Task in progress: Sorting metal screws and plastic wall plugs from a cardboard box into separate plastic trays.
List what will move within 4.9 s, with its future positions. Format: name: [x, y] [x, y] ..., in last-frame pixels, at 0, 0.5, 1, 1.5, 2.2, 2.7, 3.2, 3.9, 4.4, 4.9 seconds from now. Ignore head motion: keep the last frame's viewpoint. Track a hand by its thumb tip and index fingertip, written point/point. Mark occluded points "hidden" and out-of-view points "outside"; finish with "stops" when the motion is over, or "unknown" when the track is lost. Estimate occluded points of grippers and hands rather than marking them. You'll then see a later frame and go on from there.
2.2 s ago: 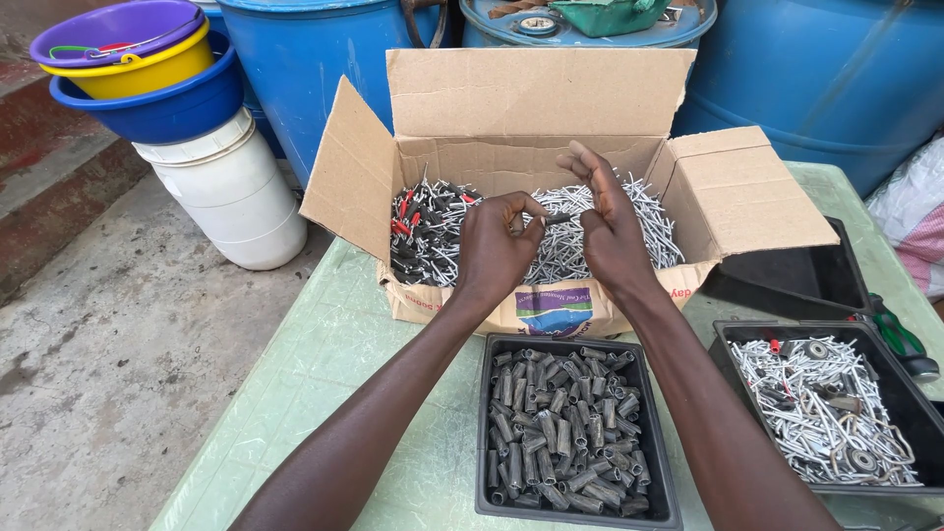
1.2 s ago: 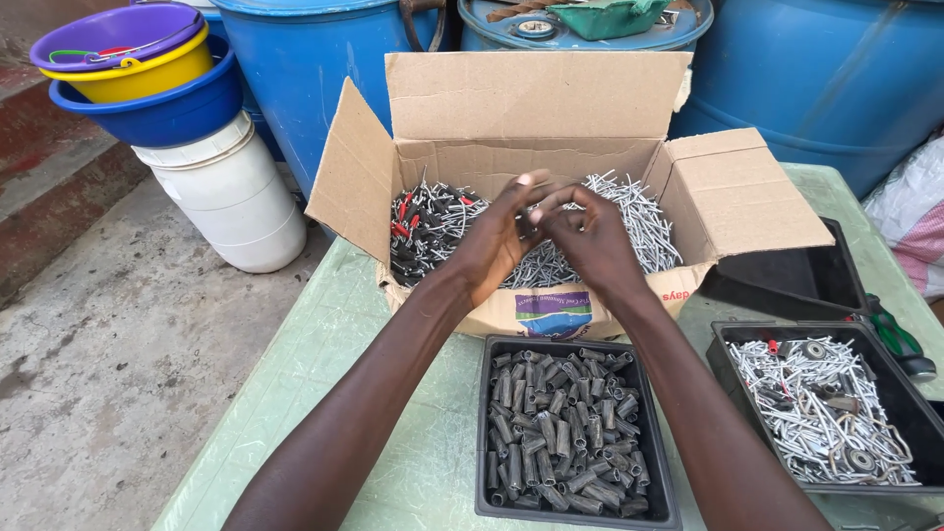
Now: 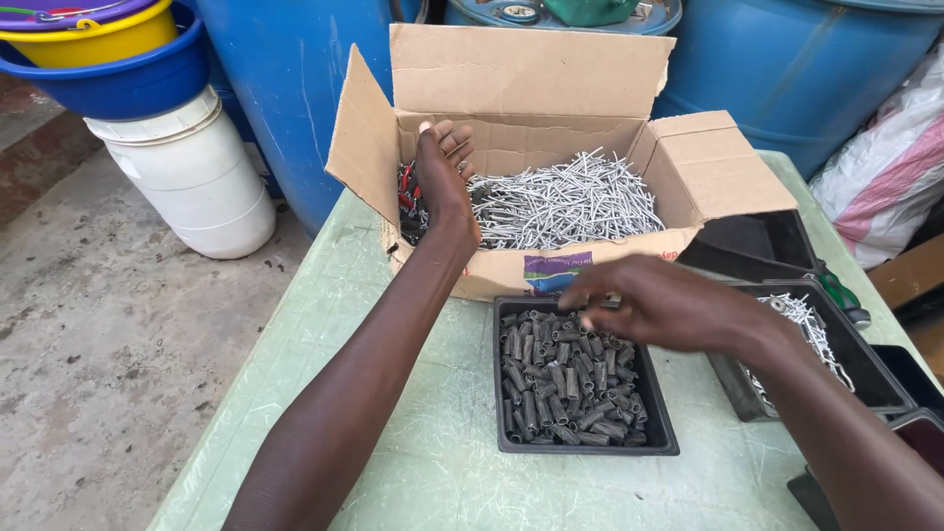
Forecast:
dark grey wall plug: hidden hidden hidden hidden hidden [487, 110] [544, 162] [538, 167] [546, 172] [538, 173]
left hand: [429, 126]/[450, 119] [420, 135]/[430, 121] [424, 140]/[433, 124] [415, 151]/[419, 137] [411, 149]/[413, 136] [444, 146]/[435, 126] [540, 173]/[541, 154] [535, 176]/[538, 165] stops
right hand: [592, 322]/[561, 309] [491, 182]/[486, 181] [492, 146]/[495, 145] [478, 192]/[486, 187] [459, 155]/[454, 148] [488, 119]/[486, 117] [565, 154]/[560, 151] [595, 147]/[583, 157] [561, 188]/[552, 175] [566, 180]/[556, 183]

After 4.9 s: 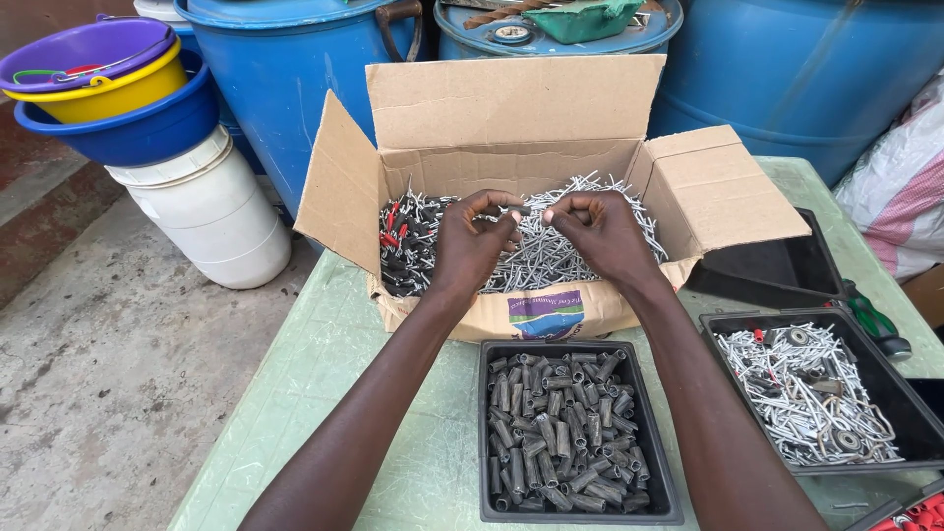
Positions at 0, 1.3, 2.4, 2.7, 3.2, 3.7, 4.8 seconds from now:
dark grey wall plug: [518, 209] [570, 193] hidden hidden hidden hidden hidden
handful of dark grey wall plugs: hidden [591, 232] hidden hidden hidden hidden [579, 209]
left hand: [517, 218]/[524, 200] [475, 183]/[485, 168] [384, 186]/[396, 163] [381, 186]/[392, 165] [373, 194]/[389, 173] [390, 187]/[389, 169] [532, 223]/[530, 215]
right hand: [548, 216]/[536, 220] [579, 191]/[560, 202] [463, 192]/[456, 189] [457, 190]/[447, 191] [448, 201]/[442, 212] [448, 195]/[437, 199] [540, 206]/[539, 215]

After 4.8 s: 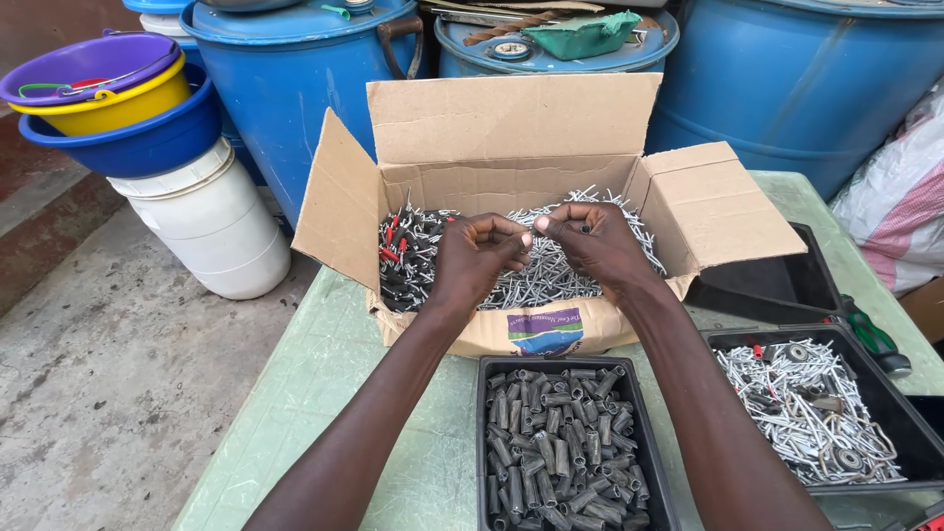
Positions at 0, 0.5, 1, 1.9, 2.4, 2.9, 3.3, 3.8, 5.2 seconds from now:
handful of dark grey wall plugs: [578, 227] [585, 240] [593, 232] [607, 231] [601, 230] [601, 229] [599, 228] [597, 229] [607, 224]
left hand: [531, 240]/[530, 232] [529, 243]/[530, 236] [528, 235]/[527, 225] [445, 209]/[460, 209] [432, 222]/[439, 215] [429, 212]/[439, 210] [446, 196]/[455, 191] [471, 218]/[469, 188] [506, 213]/[530, 203]
right hand: [540, 224]/[538, 233] [555, 205]/[551, 221] [589, 192]/[571, 217] [603, 191]/[576, 206] [596, 193]/[572, 208] [593, 197]/[571, 209] [591, 196]/[568, 210] [588, 196]/[566, 210] [614, 189]/[589, 197]

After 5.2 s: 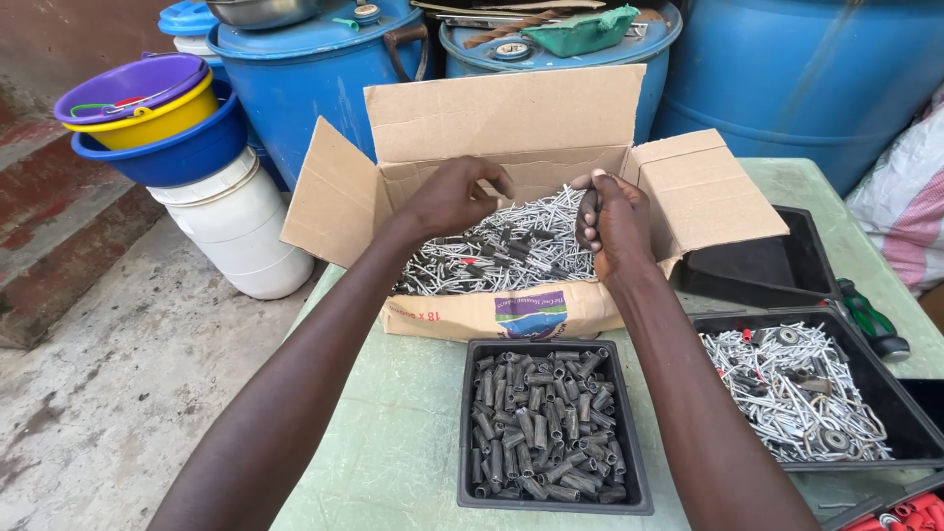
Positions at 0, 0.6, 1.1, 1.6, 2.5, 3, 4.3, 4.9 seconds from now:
left hand: [492, 202]/[516, 193] [502, 229]/[505, 226] [512, 224]/[515, 213] [514, 226]/[516, 214] [505, 224]/[505, 212] [515, 229]/[519, 218] [497, 223]/[506, 210] [503, 213]/[510, 198]
right hand: [594, 176]/[571, 184] [545, 198]/[540, 196] [516, 213]/[512, 205] [525, 218]/[522, 210] [520, 204]/[514, 195] [536, 213]/[534, 212] [511, 217]/[505, 213] [515, 212]/[510, 204]

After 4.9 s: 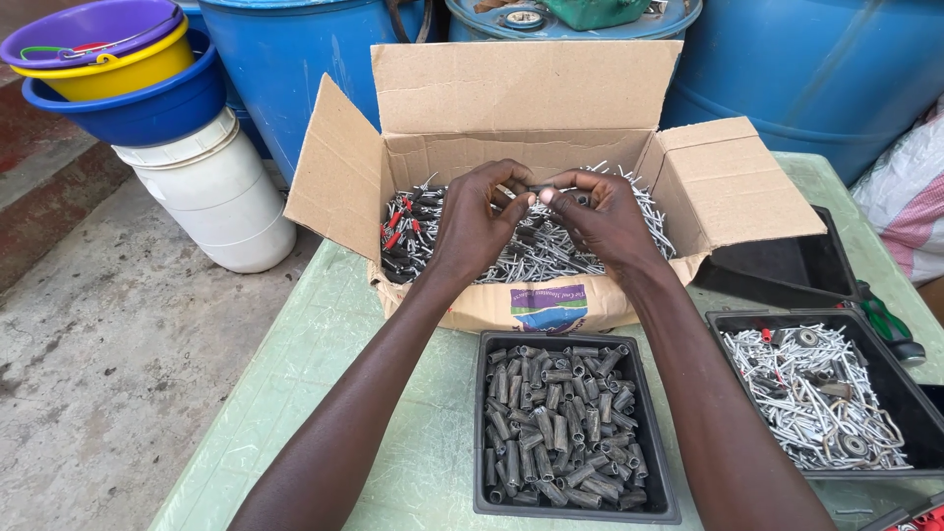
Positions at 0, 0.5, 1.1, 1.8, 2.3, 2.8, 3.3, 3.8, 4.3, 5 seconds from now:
dark grey wall plug: hidden hidden hidden [523, 227] [537, 221] [552, 214] [574, 186] hidden hidden hidden
left hand: [527, 197]/[538, 180] [521, 228]/[539, 212] [522, 226]/[534, 204] [516, 236]/[528, 224] [526, 218]/[539, 189] [531, 217]/[538, 224] [534, 210]/[548, 216] [532, 210]/[547, 221] [545, 216]/[553, 235] [557, 215]/[561, 179]
right hand: [542, 196]/[535, 187] [576, 171]/[577, 198] [560, 197]/[554, 192] [564, 217]/[553, 212] [551, 207]/[556, 223] [554, 208]/[550, 217] [551, 197]/[549, 187] [558, 190]/[558, 189] [561, 178]/[572, 200] [551, 193]/[557, 207]

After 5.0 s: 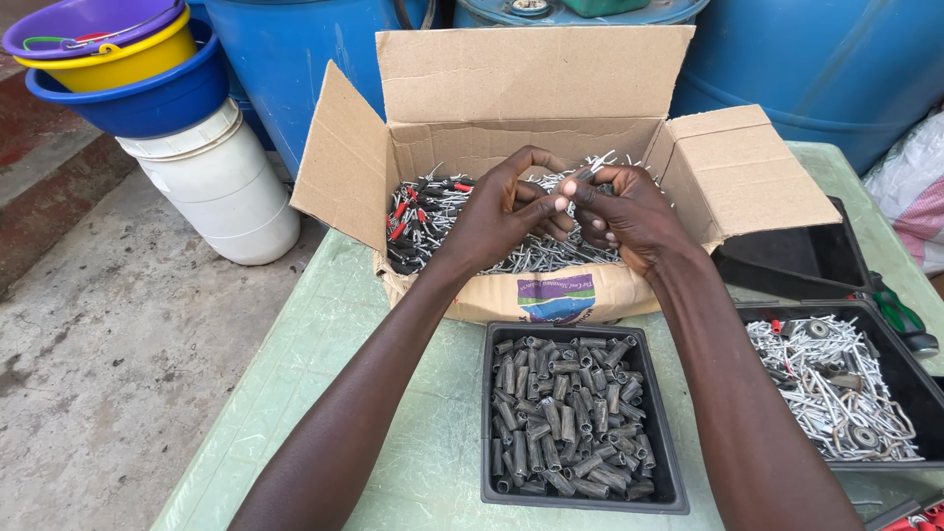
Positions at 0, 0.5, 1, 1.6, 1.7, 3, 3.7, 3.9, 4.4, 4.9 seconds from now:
dark grey wall plug: [578, 178] [561, 189] [551, 189] hidden hidden hidden hidden hidden hidden hidden
silver metal screw: hidden hidden hidden [556, 192] [593, 159] [587, 149] hidden hidden hidden hidden
left hand: [565, 204]/[569, 168] [566, 213]/[568, 175] [538, 200]/[549, 183] [535, 198]/[546, 193] [537, 197]/[548, 191] [522, 189]/[528, 179] [523, 195]/[528, 183] [519, 191]/[526, 181] [532, 173]/[538, 163] [542, 180]/[541, 163]
right hand: [559, 183]/[564, 196] [566, 160]/[558, 192] [578, 162]/[574, 180] [568, 178]/[571, 185] [571, 175]/[573, 186] [614, 151]/[606, 164] [622, 159]/[615, 155] [622, 150]/[616, 143] [553, 194]/[550, 183] [583, 158]/[576, 188]

